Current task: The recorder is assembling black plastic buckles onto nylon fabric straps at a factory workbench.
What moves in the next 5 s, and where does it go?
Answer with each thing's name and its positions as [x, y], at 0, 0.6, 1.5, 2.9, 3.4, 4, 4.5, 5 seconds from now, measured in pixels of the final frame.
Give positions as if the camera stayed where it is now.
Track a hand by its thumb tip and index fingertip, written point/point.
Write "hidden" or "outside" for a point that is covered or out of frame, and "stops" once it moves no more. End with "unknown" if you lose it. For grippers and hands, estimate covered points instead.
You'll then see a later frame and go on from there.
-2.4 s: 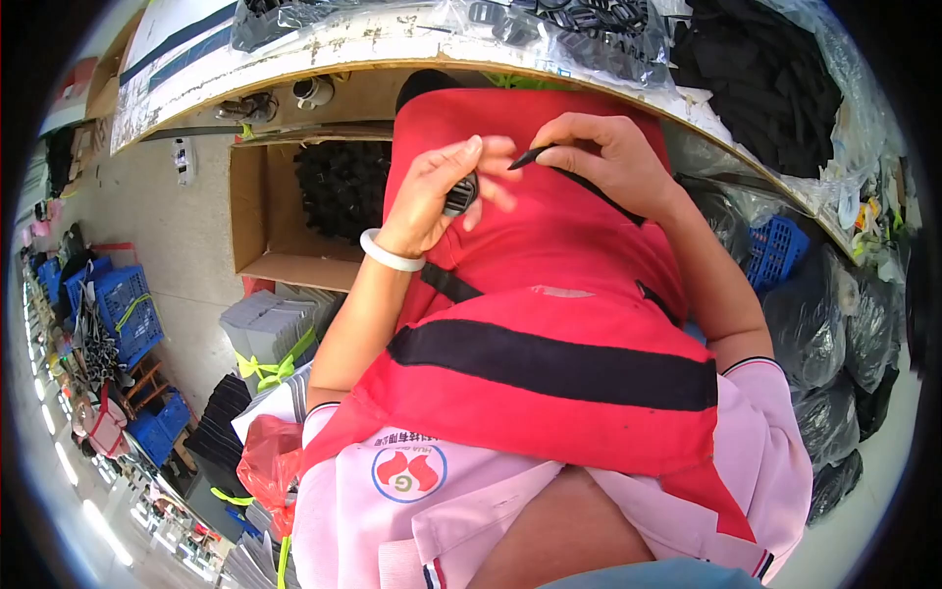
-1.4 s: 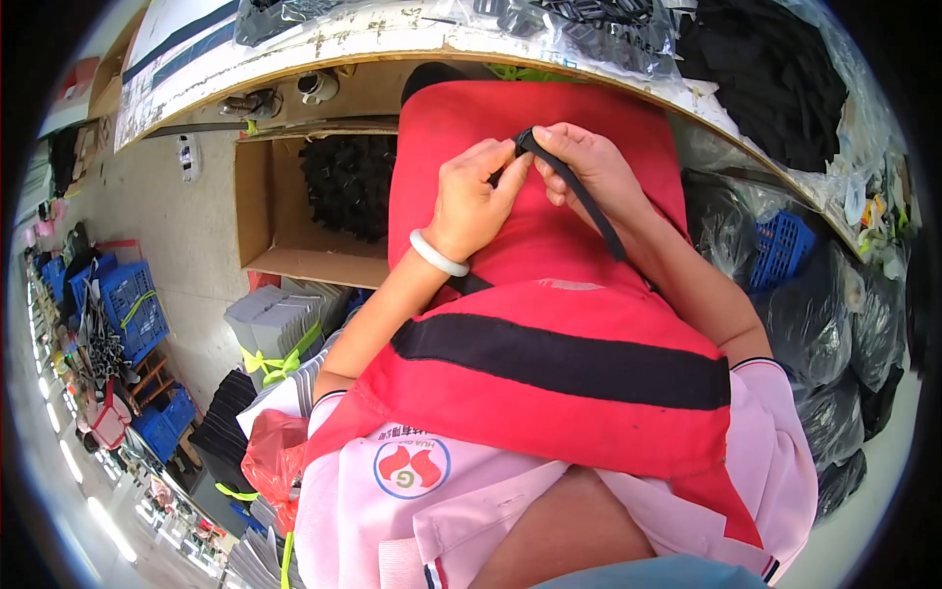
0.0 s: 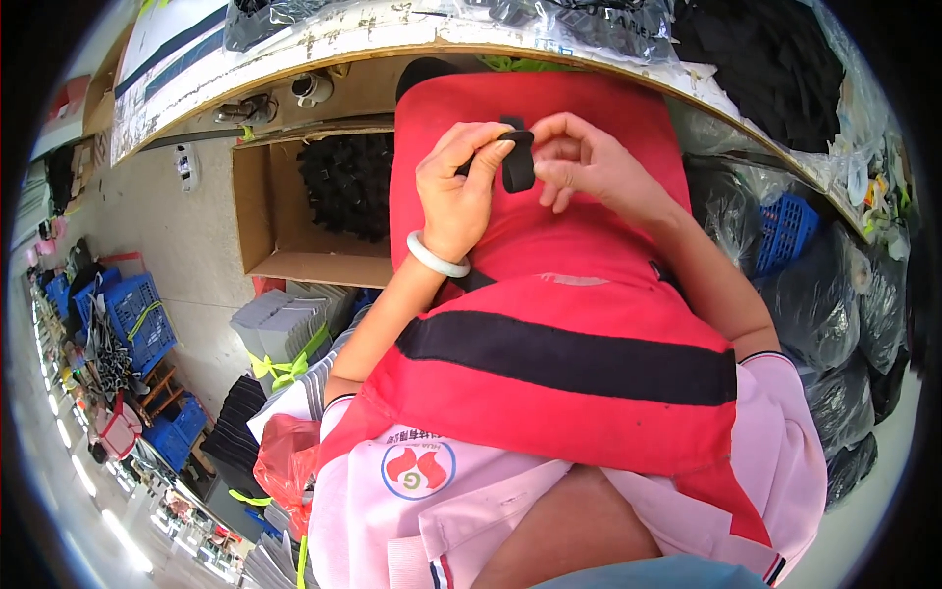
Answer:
black plastic buckle: [515, 137] [530, 166] hidden hidden hidden hidden hidden hidden
black nylon strap: hidden hidden hidden [568, 174] [563, 176] [528, 159] [514, 170] [516, 182]
black plastic buckle: hidden hidden [395, 172] [505, 133] [507, 142] [512, 128] [507, 145] [522, 178]
left hand: [507, 148]/[507, 132] [515, 173]/[523, 161] [401, 167]/[404, 142] [508, 156]/[514, 157] [503, 164]/[513, 150] [500, 136]/[505, 126] [498, 163]/[505, 150] [506, 185]/[514, 179]
right hand: [541, 160]/[534, 163] [540, 140]/[535, 140] outside [528, 129]/[528, 146] [523, 134]/[514, 140] [532, 144]/[540, 155] [530, 146]/[518, 152] [534, 152]/[524, 158]

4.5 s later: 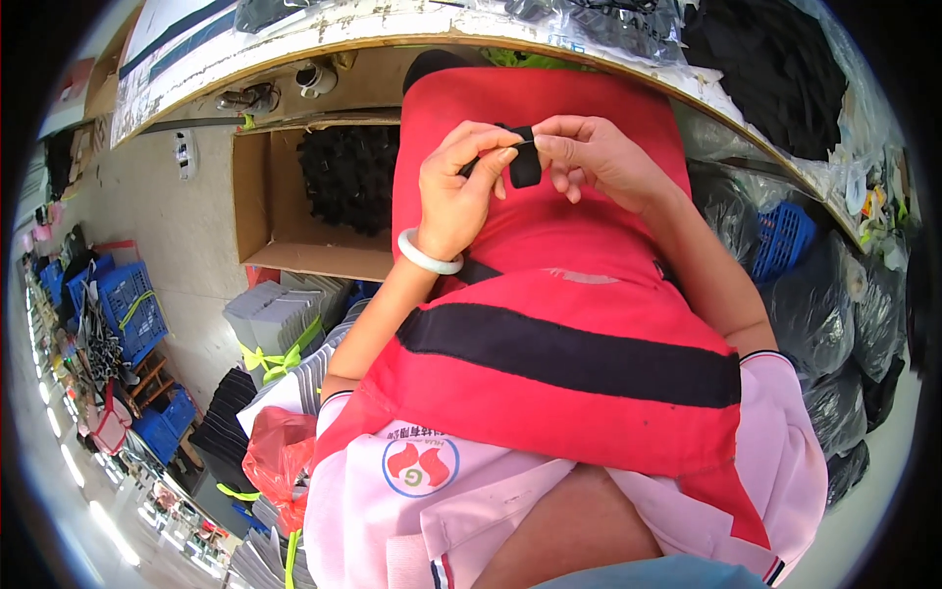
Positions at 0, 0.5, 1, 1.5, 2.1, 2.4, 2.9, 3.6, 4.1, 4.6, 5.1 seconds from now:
black plastic buckle: [518, 137] [533, 169] [527, 173] [513, 187] hidden hidden hidden hidden hidden hidden hidden
black nylon strap: hidden hidden hidden hidden hidden hidden [556, 148] [562, 125] [557, 119] [555, 118] [531, 119]
black plastic buckle: hidden hidden hidden hidden [398, 167] [492, 115] [514, 120] [502, 91] [490, 83] [498, 86] [474, 85]
left hand: [508, 154]/[516, 142] [516, 175]/[525, 170] [505, 178]/[512, 172] [492, 191]/[499, 186] [402, 186]/[403, 150] [497, 128]/[509, 120] [518, 141]/[516, 133] [505, 104]/[508, 97] [488, 99]/[486, 89] [483, 92]/[481, 90] [475, 107]/[468, 94]
right hand: [542, 139]/[528, 145] [545, 145]/[534, 151] [546, 140]/[536, 143] [529, 131]/[532, 124] [715, 39]/[706, 24] outside [532, 123]/[523, 120] [522, 88]/[526, 107] [513, 80]/[524, 97] [508, 77]/[517, 98] [491, 79]/[487, 97]

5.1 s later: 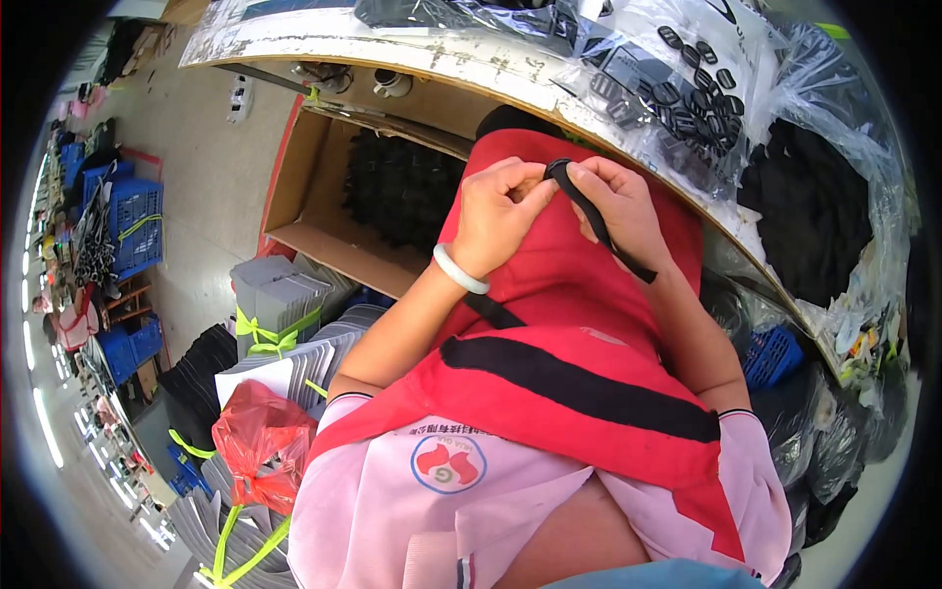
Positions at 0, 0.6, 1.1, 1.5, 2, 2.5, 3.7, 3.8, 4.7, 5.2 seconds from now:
black nylon strap: [595, 219] [568, 207] [570, 212] [563, 210] [568, 216] hidden hidden hidden hidden hidden
black plastic buckle: [556, 169] [558, 182] [564, 184] [566, 219] [569, 238] hidden hidden hidden hidden hidden
handful of black plastic buckles: hidden hidden hidden hidden hidden hidden [652, 105] [613, 159] [572, 273] [573, 259]
black plastic buckle: hidden hidden hidden hidden hidden hidden hidden hidden [608, 279] [620, 241]
left hand: [551, 190]/[549, 176] [543, 178]/[557, 184] [557, 194]/[561, 184] [551, 223]/[560, 211] [550, 239]/[560, 231] [521, 168]/[527, 121] [684, 84]/[671, 95] [635, 127]/[632, 146] [605, 263]/[596, 274] [604, 237]/[605, 247]
right hand: [574, 171]/[565, 186] [573, 187]/[569, 180] [574, 195]/[580, 204] [580, 206]/[572, 217] [580, 200]/[583, 198] [533, 245]/[530, 232] [627, 214]/[616, 208] [661, 201]/[651, 187] [621, 285]/[617, 280] [776, 156]/[777, 144]

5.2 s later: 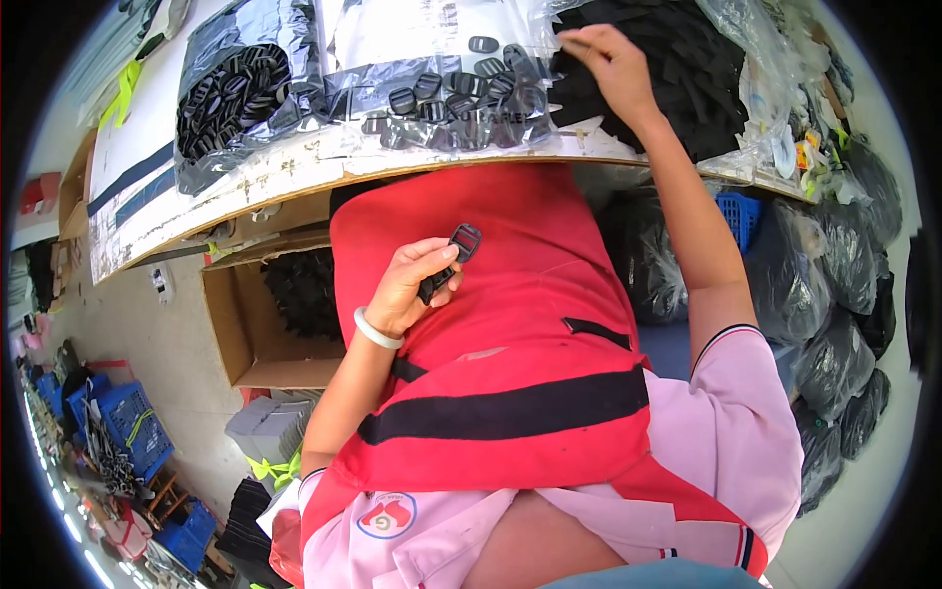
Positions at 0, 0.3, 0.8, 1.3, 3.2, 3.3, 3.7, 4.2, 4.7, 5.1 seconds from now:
handful of black plastic buckles: [433, 284] [416, 268] [398, 258] [387, 258] hidden hidden hidden hidden hidden [287, 387]
black plastic buckle: [465, 241] [439, 207] [423, 207] [418, 212] [440, 276] [437, 281] [440, 296] [446, 302] [440, 306] hidden
black nylon strap: hidden hidden [461, 251] [445, 253] [432, 274] [430, 271] [425, 268] [431, 270] [428, 276] hidden
left hand: [448, 249]/[455, 255] [433, 226]/[439, 223] [423, 229]/[422, 217] [414, 231]/[408, 215] [429, 287]/[428, 273] [429, 291]/[428, 277] [433, 307]/[432, 294] [439, 312]/[439, 299] [433, 316]/[432, 304] [268, 345]/[266, 337]
right hand: [571, 52]/[564, 41] [589, 20]/[579, 16] [442, 209]/[442, 226] [441, 204]/[437, 212] [442, 257]/[446, 267] [440, 254]/[443, 263] [436, 250]/[434, 255] [433, 246]/[437, 249] [426, 248]/[430, 242] [365, 289]/[350, 267]

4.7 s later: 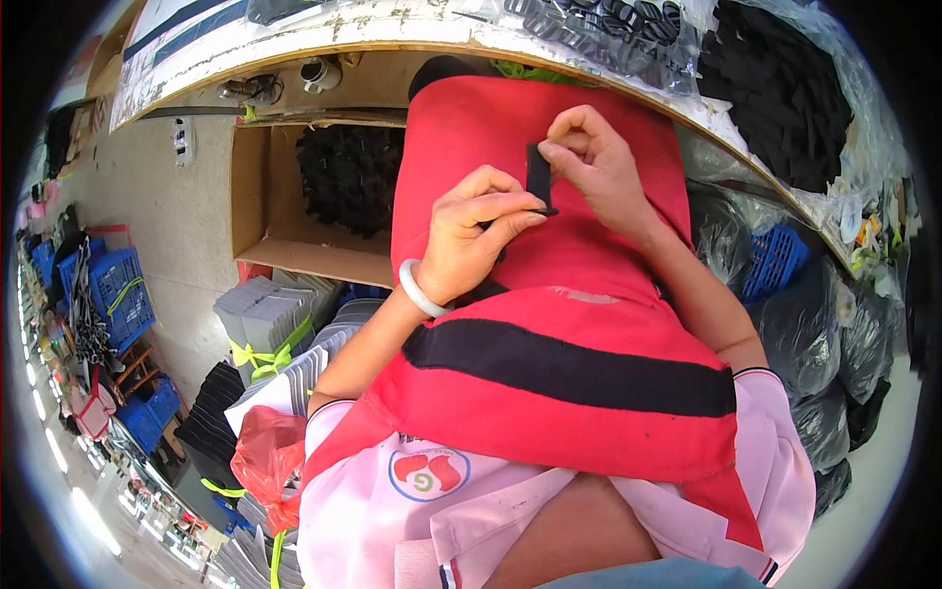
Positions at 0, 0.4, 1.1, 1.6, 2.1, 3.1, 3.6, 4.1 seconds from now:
handful of black plastic buckles: hidden [313, 258] [476, 187] [503, 166] [524, 178] [506, 131] [518, 169] [509, 146]
black plastic buckle: hidden hidden [519, 133] [520, 134] [550, 144] [549, 98] [541, 113] [543, 109]
black nylon strap: hidden hidden hidden hidden hidden [593, 147] [555, 134] [564, 126]
left hand: [529, 220]/[535, 206] [306, 203]/[306, 194] [489, 149]/[503, 140] [514, 129]/[531, 140] [540, 139]/[549, 155] [545, 121]/[542, 107] [533, 128]/[546, 134] [536, 118]/[541, 114]
right hand: [547, 145]/[550, 142] [455, 166]/[443, 138] [542, 134]/[533, 139] [720, 65]/[722, 63] [699, 36]/[715, 43] [590, 118]/[583, 131] [565, 126]/[552, 123] [581, 131]/[579, 134]

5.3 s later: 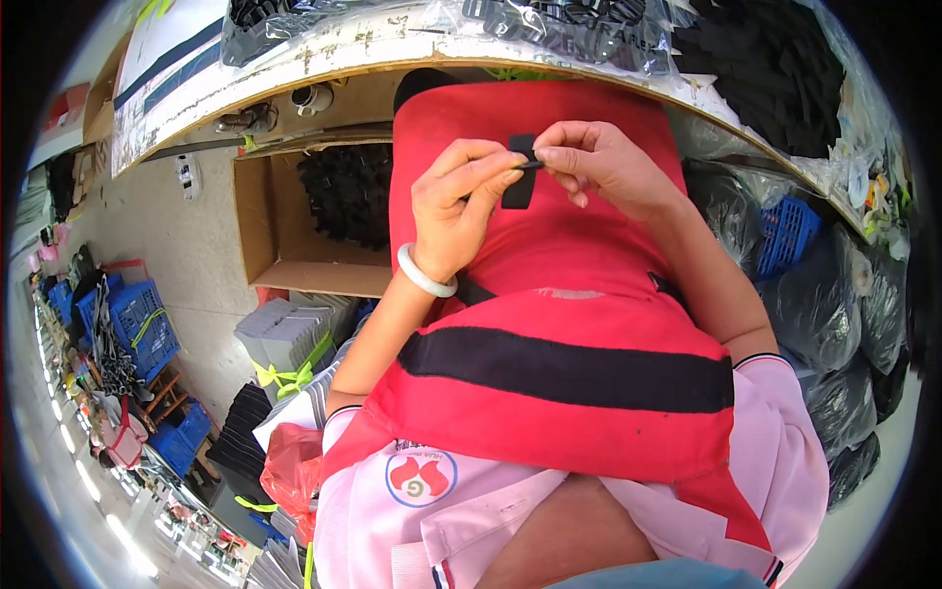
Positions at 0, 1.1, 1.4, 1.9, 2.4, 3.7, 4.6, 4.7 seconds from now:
handful of black plastic buckles: hidden hidden hidden [482, 241] [345, 251] [515, 179] [524, 195] [513, 194]
black plastic buckle: [528, 165] [545, 206] [546, 208] [540, 218] hidden hidden hidden hidden
left hand: [511, 176]/[517, 159] [529, 218]/[537, 209] [533, 219]/[537, 207] [524, 224]/[527, 214] [327, 218]/[336, 202] [521, 150]/[531, 167] [531, 148]/[545, 174] [520, 143]/[541, 166]
right hand: [546, 147]/[538, 158] [546, 134]/[538, 139] [542, 139]/[535, 141] [538, 146]/[549, 141] [491, 190]/[482, 185] [726, 61]/[716, 47] [565, 147]/[555, 145] [559, 147]/[551, 145]

